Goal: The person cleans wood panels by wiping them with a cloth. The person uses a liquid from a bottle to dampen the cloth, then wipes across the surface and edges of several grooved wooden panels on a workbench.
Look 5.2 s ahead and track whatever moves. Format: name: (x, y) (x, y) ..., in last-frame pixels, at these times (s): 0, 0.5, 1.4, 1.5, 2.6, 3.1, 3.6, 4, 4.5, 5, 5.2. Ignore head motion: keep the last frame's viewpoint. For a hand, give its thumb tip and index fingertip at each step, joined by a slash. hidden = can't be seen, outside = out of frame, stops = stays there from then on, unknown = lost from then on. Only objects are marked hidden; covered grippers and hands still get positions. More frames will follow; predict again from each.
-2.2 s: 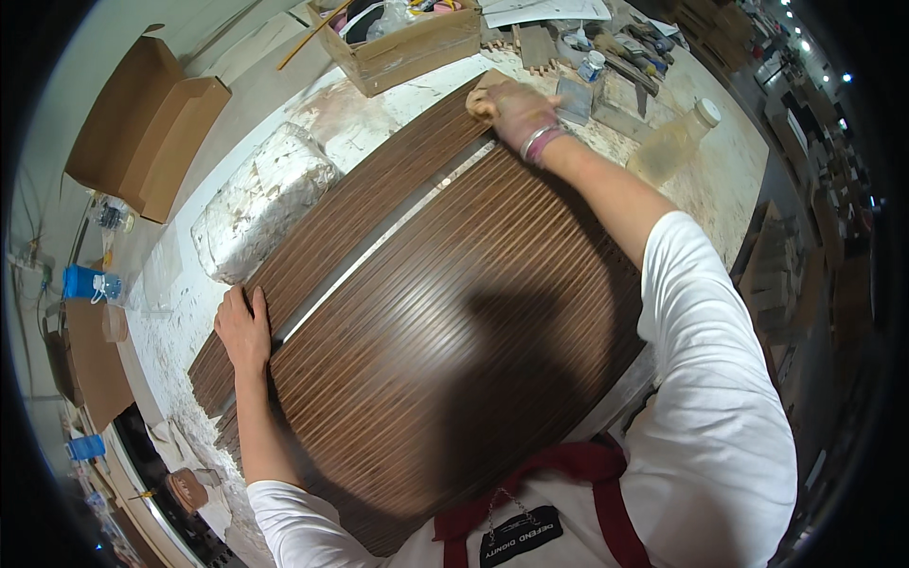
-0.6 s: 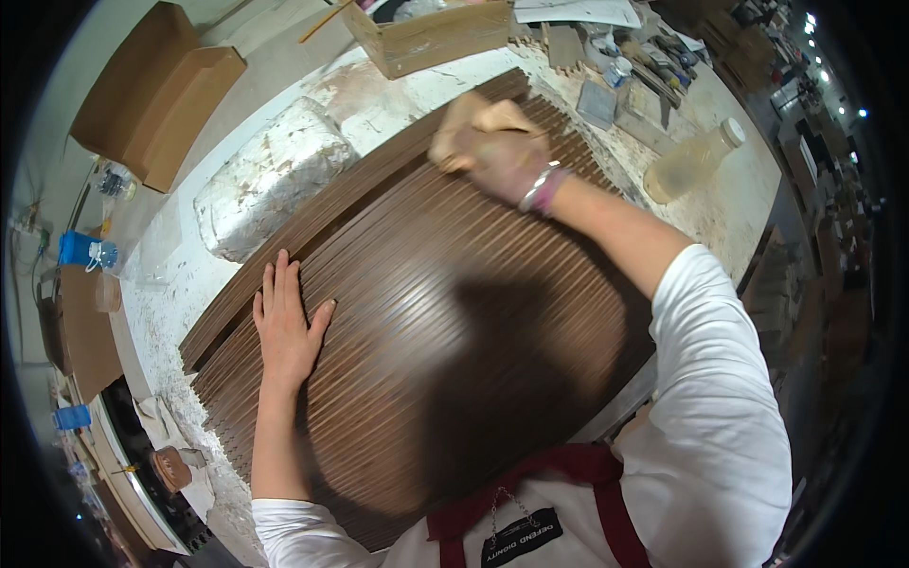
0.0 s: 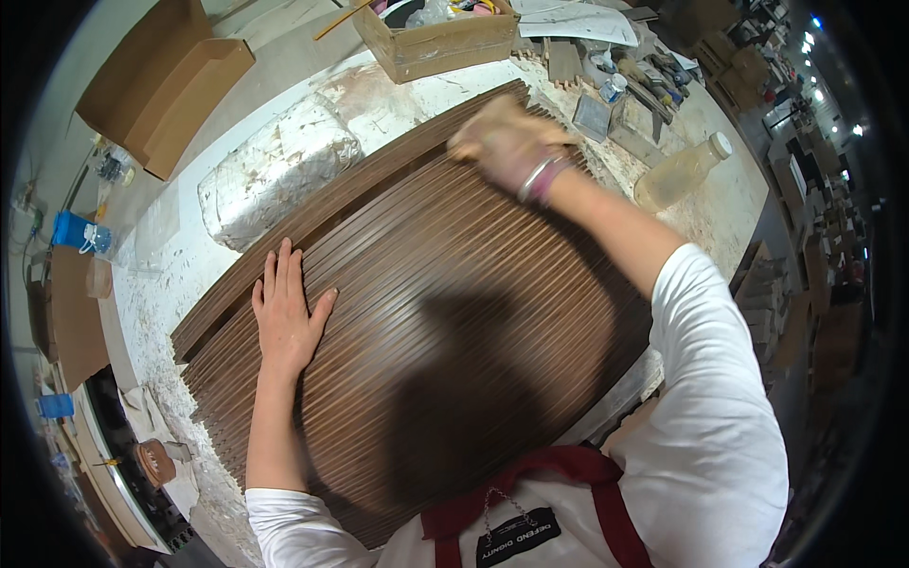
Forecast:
tan wiping cloth: (491, 122) (368, 171) (456, 105) (565, 80) (317, 213) (272, 271) (348, 204) (247, 280) (211, 320) (207, 288) (211, 271)
bunch of brown wooden slats: (334, 197) (334, 208) (341, 201) (351, 197) (318, 235) (293, 252) (292, 253) (279, 255) (274, 260) (272, 261) (281, 252)
right hand: (480, 144)/(470, 143) (360, 192)/(370, 192) (444, 110)/(443, 109) (511, 77)/(503, 86) (288, 234)/(290, 229) (264, 288)/(271, 290) (331, 209)/(319, 220) (258, 309)/(256, 307) (221, 337)/(221, 336) (206, 323)/(208, 312) (204, 292)/(218, 278)

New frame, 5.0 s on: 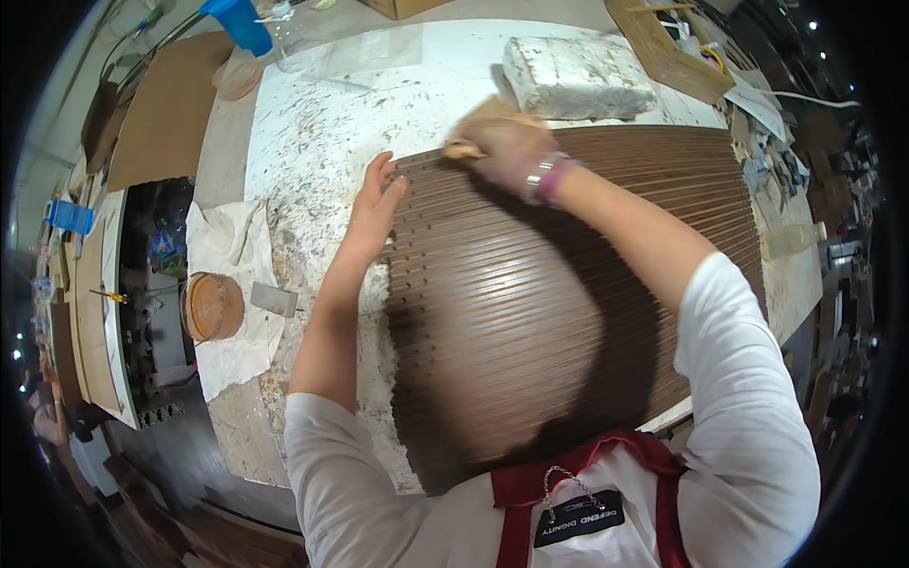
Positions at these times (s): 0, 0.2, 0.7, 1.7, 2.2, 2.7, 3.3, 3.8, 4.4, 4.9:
tan wiping cloth: (487, 124) (499, 112) (523, 123) (560, 137) (584, 169) (587, 165) (425, 150) (460, 144) (407, 155) (580, 149)
bunch of brown wooden slats: (585, 142) (587, 141) (580, 138) (586, 138) (582, 142) (575, 140) (560, 132) (569, 133) (558, 135) (562, 139)
left hand: (401, 179)/(391, 154) (411, 169)/(400, 147) (419, 158)/(417, 157) (421, 159)/(424, 156) (379, 230)/(374, 206) (404, 197)/(389, 156) (393, 193)/(379, 160) (411, 186)/(389, 152) (400, 195)/(384, 162) (392, 197)/(380, 182)
right hand: (461, 155)/(457, 148) (483, 124)/(490, 124) (526, 122)/(515, 106) (562, 142)/(560, 118) (593, 214)/(598, 186) (599, 197)/(598, 165) (435, 186)/(416, 182) (460, 180)/(446, 177) (412, 187)/(402, 184) (585, 149)/(577, 121)

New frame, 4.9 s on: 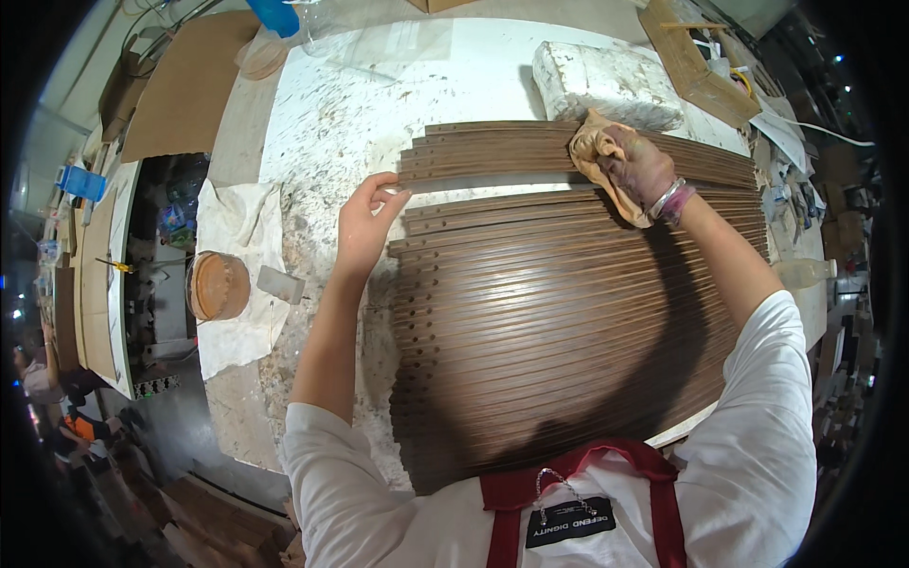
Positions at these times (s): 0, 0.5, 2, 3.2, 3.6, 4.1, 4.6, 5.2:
tan wiping cloth: (599, 159) (586, 157) (613, 161) (440, 173) (457, 195) (507, 202) (568, 167) (583, 178)
bunch of brown wooden slats: (582, 148) (586, 143) (594, 150) (571, 142) (578, 145) (589, 149) (612, 143) (589, 139)
left hand: (405, 193)/(394, 176) (424, 175)/(411, 146) (426, 189)/(414, 168) (407, 175)/(403, 166) (404, 177)/(405, 170) (412, 178)/(414, 170) (398, 188)/(403, 174) (432, 162)/(425, 141)
right hand: (605, 160)/(599, 131) (578, 154)/(573, 149) (611, 157)/(593, 138) (414, 167)/(405, 172) (419, 172)/(406, 169) (462, 166)/(446, 160) (569, 135)/(563, 116) (577, 141)/(560, 121)

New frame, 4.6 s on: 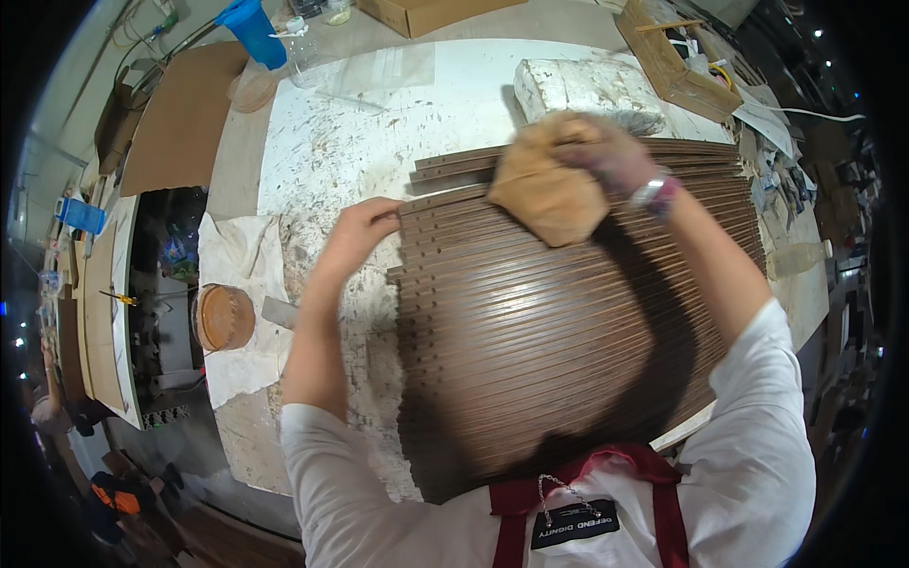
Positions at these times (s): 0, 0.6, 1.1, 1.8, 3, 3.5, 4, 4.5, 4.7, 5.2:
tan wiping cloth: (548, 185) (565, 193) (573, 183) (577, 171) (395, 209) (444, 201) (572, 182) (503, 200) (406, 215) (413, 220)
bunch of brown wooden slats: (589, 156) (567, 155) (568, 157) (553, 156) (540, 153) (556, 154) (551, 157) (566, 154) (553, 157) (555, 160)
left hand: (387, 219)/(392, 204) (418, 191)/(411, 171) (410, 204)/(410, 190) (409, 196)/(396, 170) (394, 184)/(388, 172) (403, 192)/(395, 174) (405, 196)/(397, 172) (405, 197)/(396, 174) (397, 194)/(397, 181) (395, 198)/(392, 183)
right hand: (547, 154)/(540, 135) (556, 157)/(538, 139) (569, 157)/(554, 125) (566, 143)/(549, 127) (379, 164)/(377, 156) (409, 154)/(420, 152) (539, 148)/(544, 143) (463, 167)/(458, 157) (390, 179)/(387, 171) (396, 181)/(396, 176)

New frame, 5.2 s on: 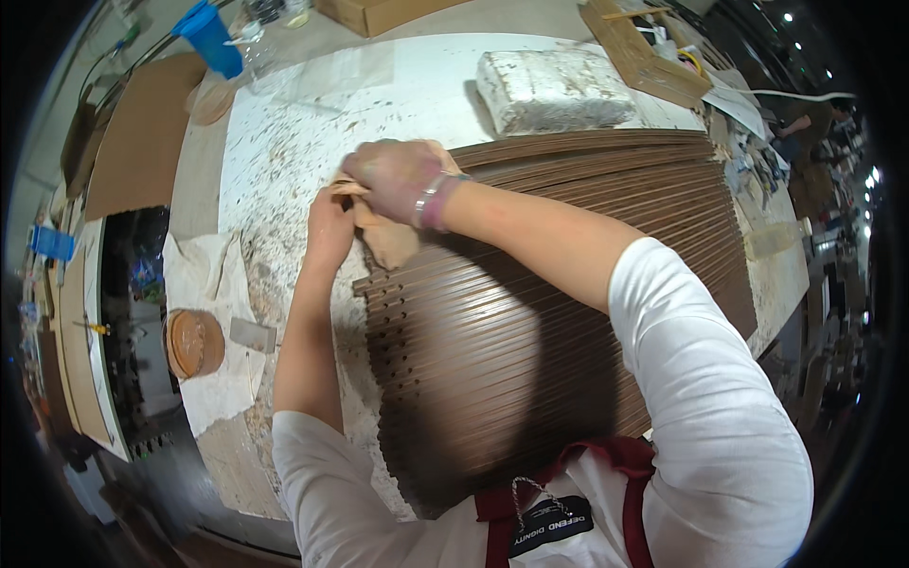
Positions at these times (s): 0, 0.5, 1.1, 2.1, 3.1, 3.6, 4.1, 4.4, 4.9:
tan wiping cloth: (381, 224) (430, 215) (386, 227) (547, 168) (439, 208) (468, 195) (370, 228) (387, 224) (369, 229)
bunch of brown wooden slats: (528, 153) (542, 148) (524, 149) (536, 148) (533, 148) (547, 140) (523, 145) stops
left hand: (361, 201)/(357, 186) (366, 203)/(357, 181) (359, 200)/(355, 187) (359, 206)/(350, 180) (371, 188)/(377, 179) (389, 183)/(384, 175) (361, 181)/(365, 175) stops
right hand: (361, 184)/(361, 178) (402, 183)/(398, 175) (355, 202)/(348, 195) (543, 133)/(540, 116) (411, 167)/(392, 167) (445, 157)/(442, 147) (360, 183)/(356, 175) (369, 189)/(364, 180) (354, 184)/(347, 174)

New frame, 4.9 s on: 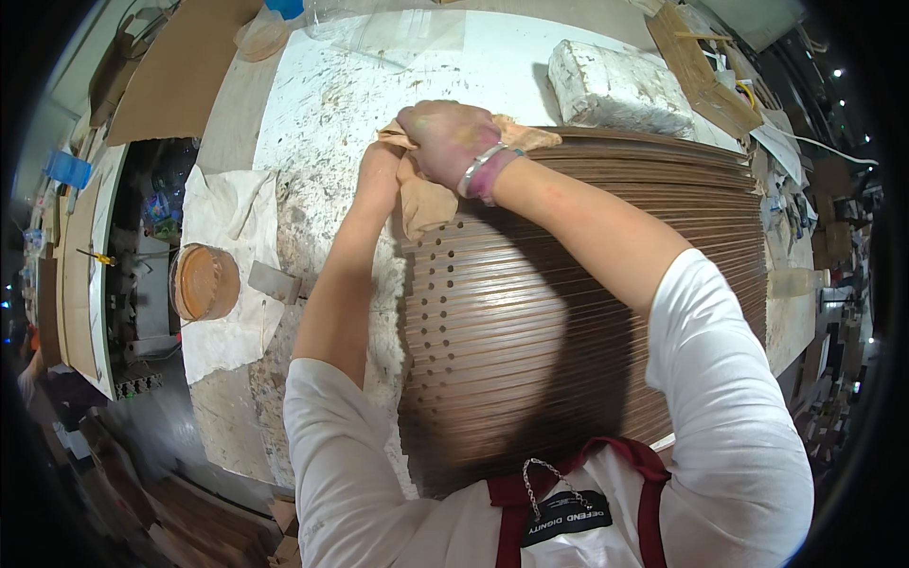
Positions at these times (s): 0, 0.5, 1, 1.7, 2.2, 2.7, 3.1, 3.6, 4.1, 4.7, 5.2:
tan wiping cloth: (422, 190) (455, 183) (442, 189) (441, 188) (488, 167) (492, 181) (504, 185) (544, 180) (575, 140) (679, 236) (673, 233)
bunch of brown wooden slats: (582, 139) (590, 142) (585, 140) (587, 141) (597, 139) (601, 141) (606, 144) (604, 136) (607, 149) (637, 150) (632, 147)
left hand: (409, 142)/(419, 135) (422, 153)/(424, 144) (420, 151)/(422, 144) (418, 149)/(422, 141) (435, 155)/(431, 144) (429, 152)/(432, 142) (438, 150)/(435, 144) (446, 156)/(439, 147) (435, 155)/(429, 149) (536, 153)/(524, 146) (525, 153)/(500, 151)
right hand: (415, 142)/(408, 131) (428, 136)/(431, 125) (423, 141)/(425, 131) (424, 148)/(422, 131) (476, 111)/(476, 97) (470, 146)/(455, 141) (475, 144)/(456, 140) (504, 135)/(491, 134) (607, 89)/(596, 64) (687, 257)/(695, 235) (681, 251)/(690, 236)

